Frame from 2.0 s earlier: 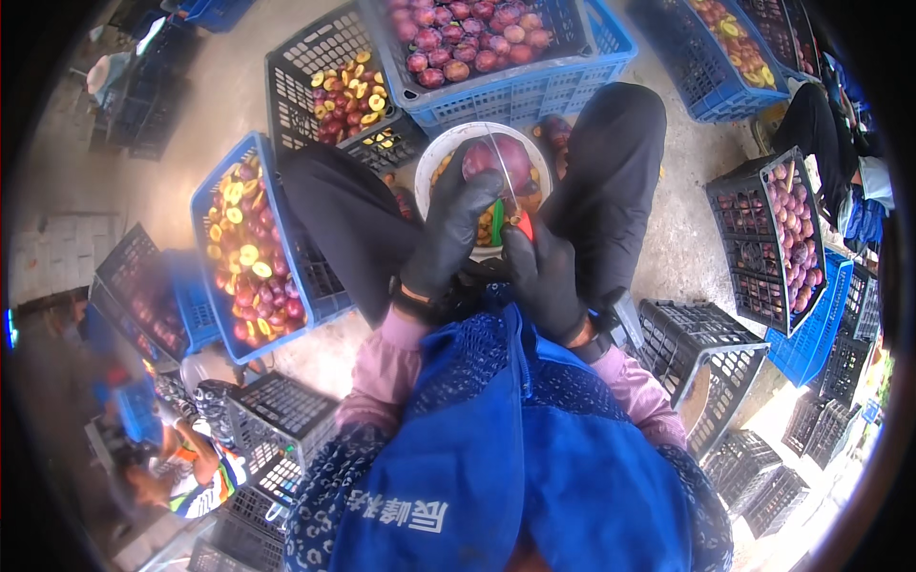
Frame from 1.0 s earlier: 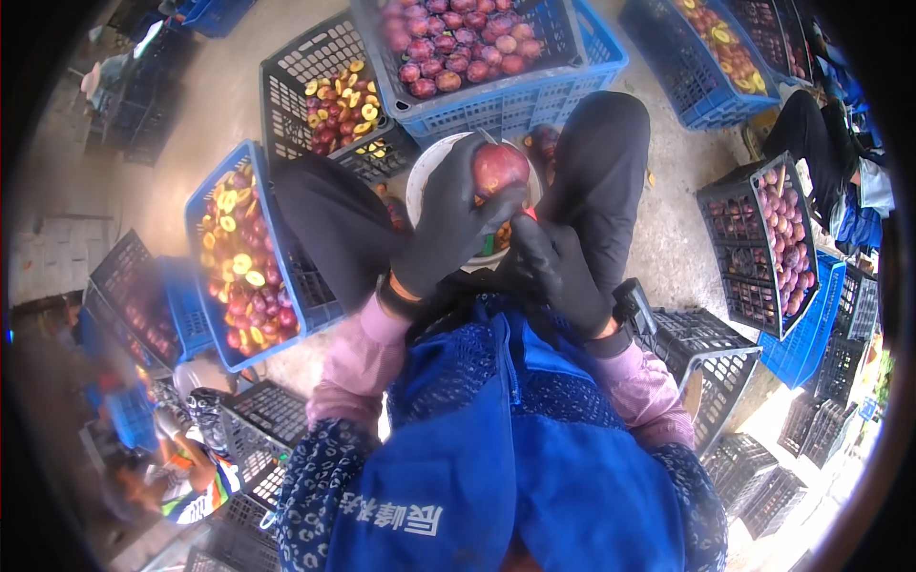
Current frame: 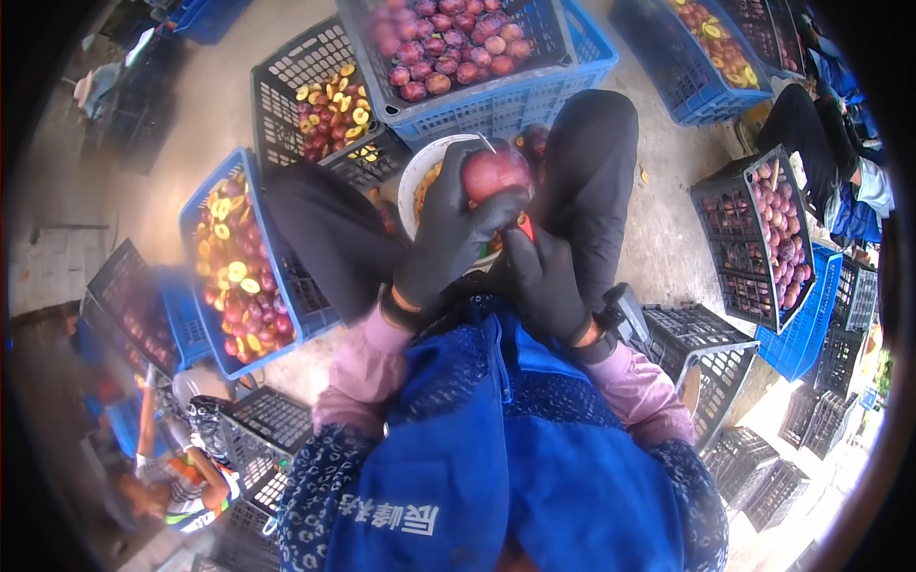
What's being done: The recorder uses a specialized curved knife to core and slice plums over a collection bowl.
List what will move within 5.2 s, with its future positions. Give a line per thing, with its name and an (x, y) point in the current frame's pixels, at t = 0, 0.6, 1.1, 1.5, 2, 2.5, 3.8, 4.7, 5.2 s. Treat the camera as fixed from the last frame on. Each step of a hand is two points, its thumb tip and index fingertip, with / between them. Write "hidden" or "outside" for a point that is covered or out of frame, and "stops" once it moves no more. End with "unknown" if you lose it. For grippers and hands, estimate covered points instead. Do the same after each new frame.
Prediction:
curved knife with red handle: (521, 217) (520, 222) (510, 222) (496, 246) (494, 165) (488, 142) (266, 219) (463, 137) (605, 166)
red-purple plum: (497, 176) (499, 178) (493, 184) (444, 157) (481, 183) (473, 167) (272, 295) hidden hidden
left hand: (530, 188)/(506, 145) (525, 187)/(512, 142) (510, 184)/(494, 148) (450, 150)/(444, 117) (461, 164)/(478, 142) (449, 136)/(463, 132) (244, 298)/(264, 274) (215, 105)/(214, 100) (458, 11)/outside
right hand: (507, 233)/(511, 236) (502, 233)/(511, 233) (503, 235)/(513, 237) (494, 264)/(501, 271) (471, 204)/(499, 154) (450, 183)/(469, 134) (244, 206)/(258, 224) (466, 154)/(429, 172) (604, 185)/(611, 172)

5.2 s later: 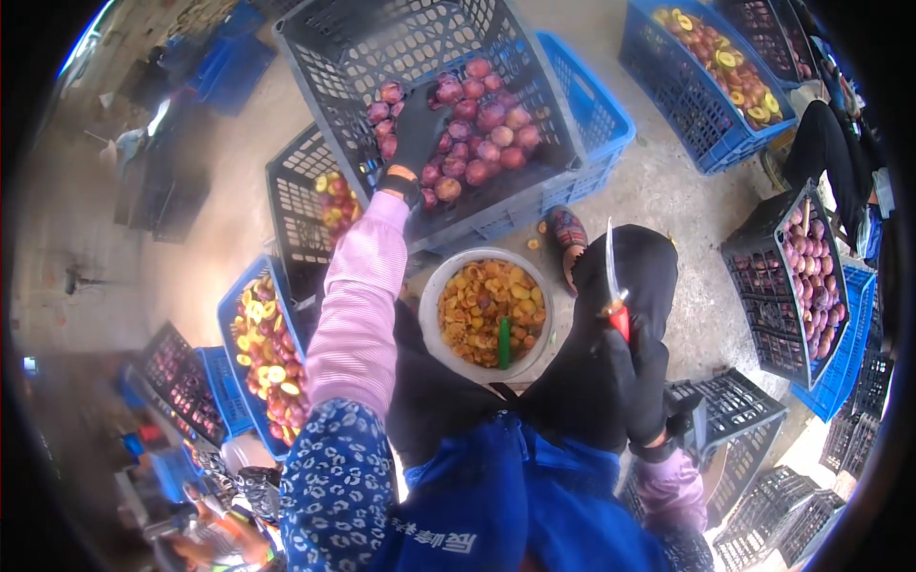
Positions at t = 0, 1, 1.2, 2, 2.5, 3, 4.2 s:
curved knife with red handle: (615, 302) (564, 286) (515, 307) (492, 354) (500, 340) (535, 333) (515, 372)
red-purple plum: hidden (418, 136) (418, 241) (466, 348) (482, 342) (483, 359) (486, 349)
left hand: (457, 101)/(443, 76) (417, 127)/(430, 101) (412, 237)/(425, 195) (441, 322)/(474, 306) (475, 324)/(498, 316) (487, 338)/(499, 323) (489, 354)/(506, 318)
right hand: (612, 327)/(622, 306) (560, 310)/(551, 300) (533, 320)/(501, 332) (491, 377)/(487, 376) (497, 362)/(513, 346) (519, 356)/(517, 339) (506, 388)/(519, 378)

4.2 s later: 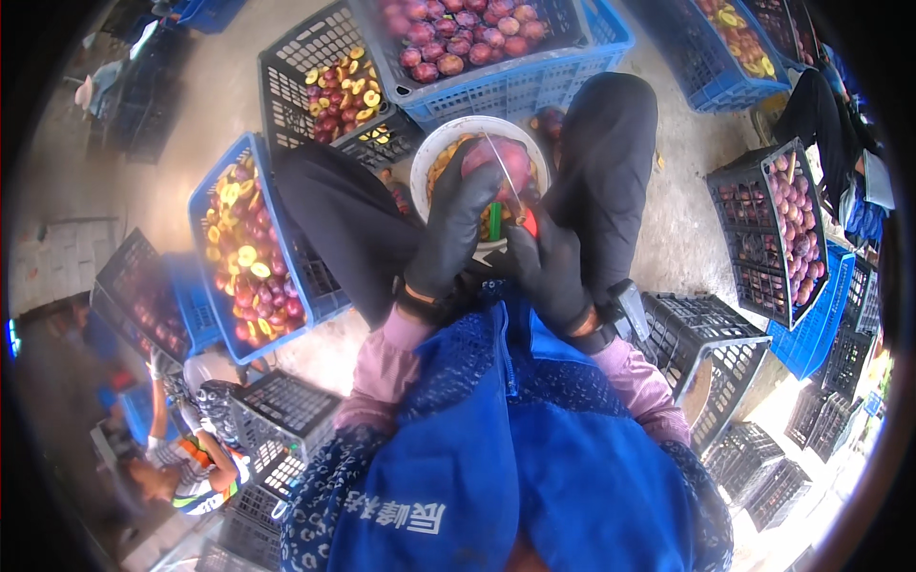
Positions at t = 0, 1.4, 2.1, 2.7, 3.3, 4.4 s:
curved knife with red handle: (521, 207) (536, 201) (527, 201) (523, 204) (509, 237) (329, 127)
red-purple plum: (497, 164) (506, 167) (507, 165) (501, 170) (432, 141) (315, 163)
left hand: (503, 161)/(517, 139) (535, 181)/(520, 135) (494, 150)/(514, 132) (502, 159)/(508, 132) (451, 139)/(439, 110) (299, 165)/(286, 158)
right hand: (511, 223)/(523, 218) (529, 227)/(525, 217) (523, 211)/(539, 199) (519, 218)/(532, 201) (509, 254)/(518, 258) (316, 161)/(315, 138)

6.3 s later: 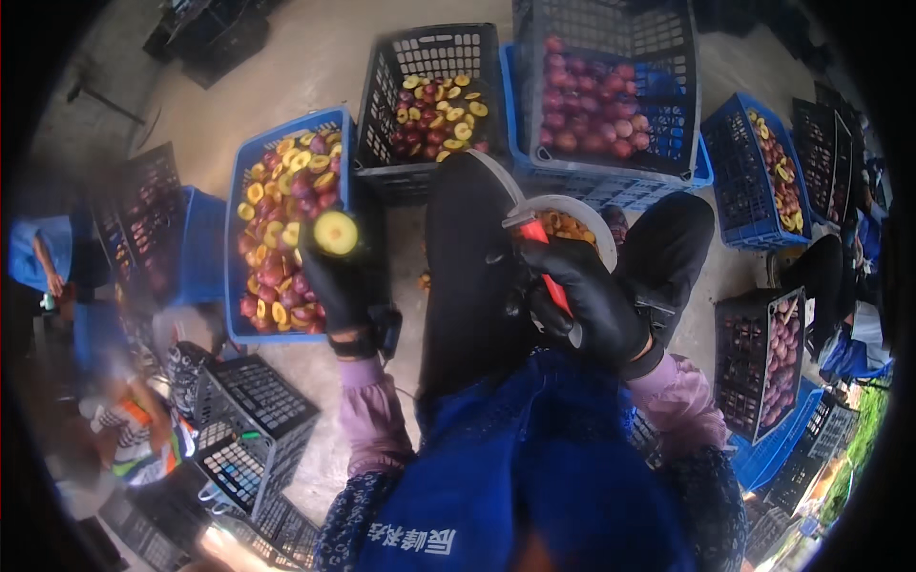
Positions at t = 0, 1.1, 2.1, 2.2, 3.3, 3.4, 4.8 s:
curved knife with red handle: (524, 219) (657, 281) (650, 277) (647, 276) (638, 290) (637, 293) (650, 282)
red-purple plum: hidden hidden (639, 201) (640, 204) (652, 254) (653, 258) (661, 249)
left hand: (371, 217)/(340, 197) (564, 79)/(562, 62) (651, 214)/(653, 168) (652, 215)/(654, 173) (655, 262)/(655, 219) (654, 258)/(654, 219) (663, 247)/(669, 239)
right hand: (559, 244)/(520, 242) (650, 297)/(665, 274) (650, 288)/(623, 284) (648, 287)/(622, 283) (625, 300)/(627, 299) (625, 300)/(629, 299) (640, 297)/(647, 297)

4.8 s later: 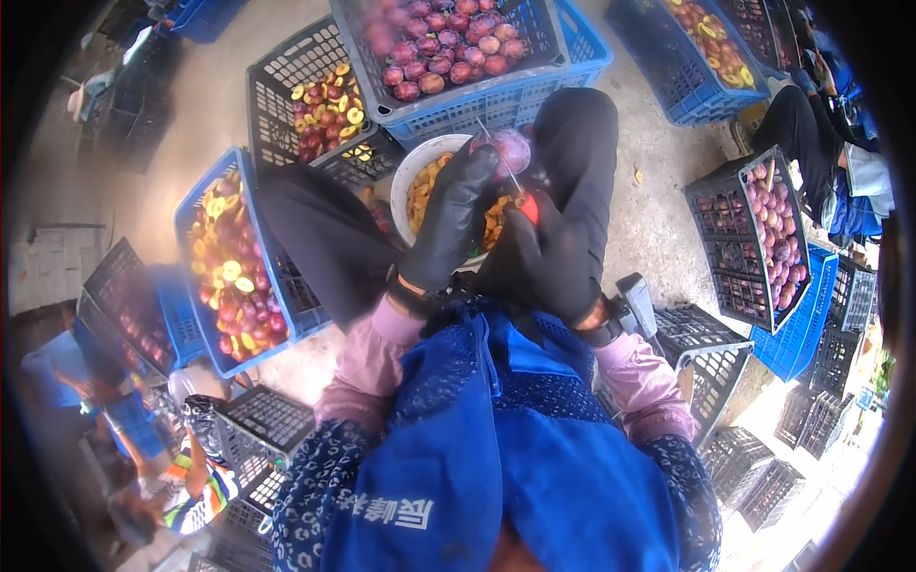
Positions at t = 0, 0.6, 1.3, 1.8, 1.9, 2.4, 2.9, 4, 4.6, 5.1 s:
curved knife with red handle: (520, 192) (524, 203) (532, 205) (524, 209) (528, 212) (523, 209) (569, 196) (499, 154) (519, 131) (491, 145)
red-purple plum: (502, 153) (497, 157) (505, 159) (497, 170) (503, 170) (497, 165) (480, 178) (490, 170) (487, 165) (465, 170)
left hand: (494, 150)/(517, 137) (512, 170)/(512, 143) (514, 163)/(520, 135) (520, 183)/(514, 143) (530, 180)/(516, 137) (523, 175)/(510, 133) (506, 194)/(489, 132) (480, 138)/(501, 142) (467, 130)/(482, 141) (450, 138)/(466, 143)
right hand: (511, 213)/(526, 209) (517, 223)/(531, 221) (522, 219)/(537, 215) (518, 226)/(530, 219) (519, 226)/(531, 218) (507, 221)/(518, 221) (547, 219)/(553, 208) (482, 183)/(505, 132) (495, 147)/(488, 140) (465, 157)/(465, 147)

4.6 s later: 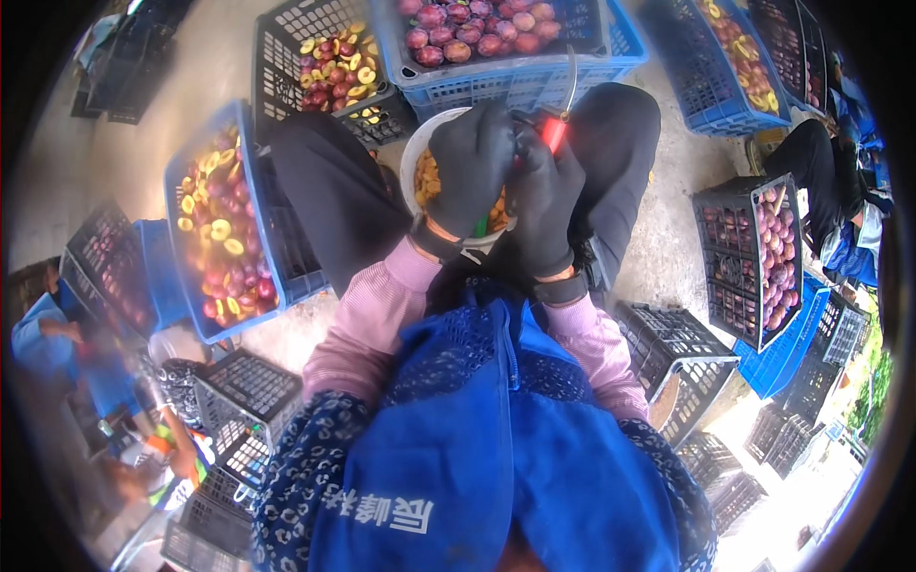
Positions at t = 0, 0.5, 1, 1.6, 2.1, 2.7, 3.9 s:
curved knife with red handle: (560, 116) (525, 125) (504, 120) (491, 104) (479, 127) (470, 110) (474, 115)
red-purple plum: (518, 146) (491, 147) (491, 147) (460, 146) (458, 156) (459, 140) (455, 145)
left hand: (503, 105)/(515, 118) (480, 111)/(494, 117) (474, 118)/(498, 114) (438, 114)/(462, 111) (439, 116)/(458, 116) (440, 113)/(466, 114) (437, 102)/(447, 114)
right hand: (532, 128)/(523, 119) (496, 134)/(495, 122) (473, 154)/(496, 112) (468, 124)/(459, 126) (470, 129)/(449, 138) (441, 149)/(451, 127) (469, 111)/(452, 126)

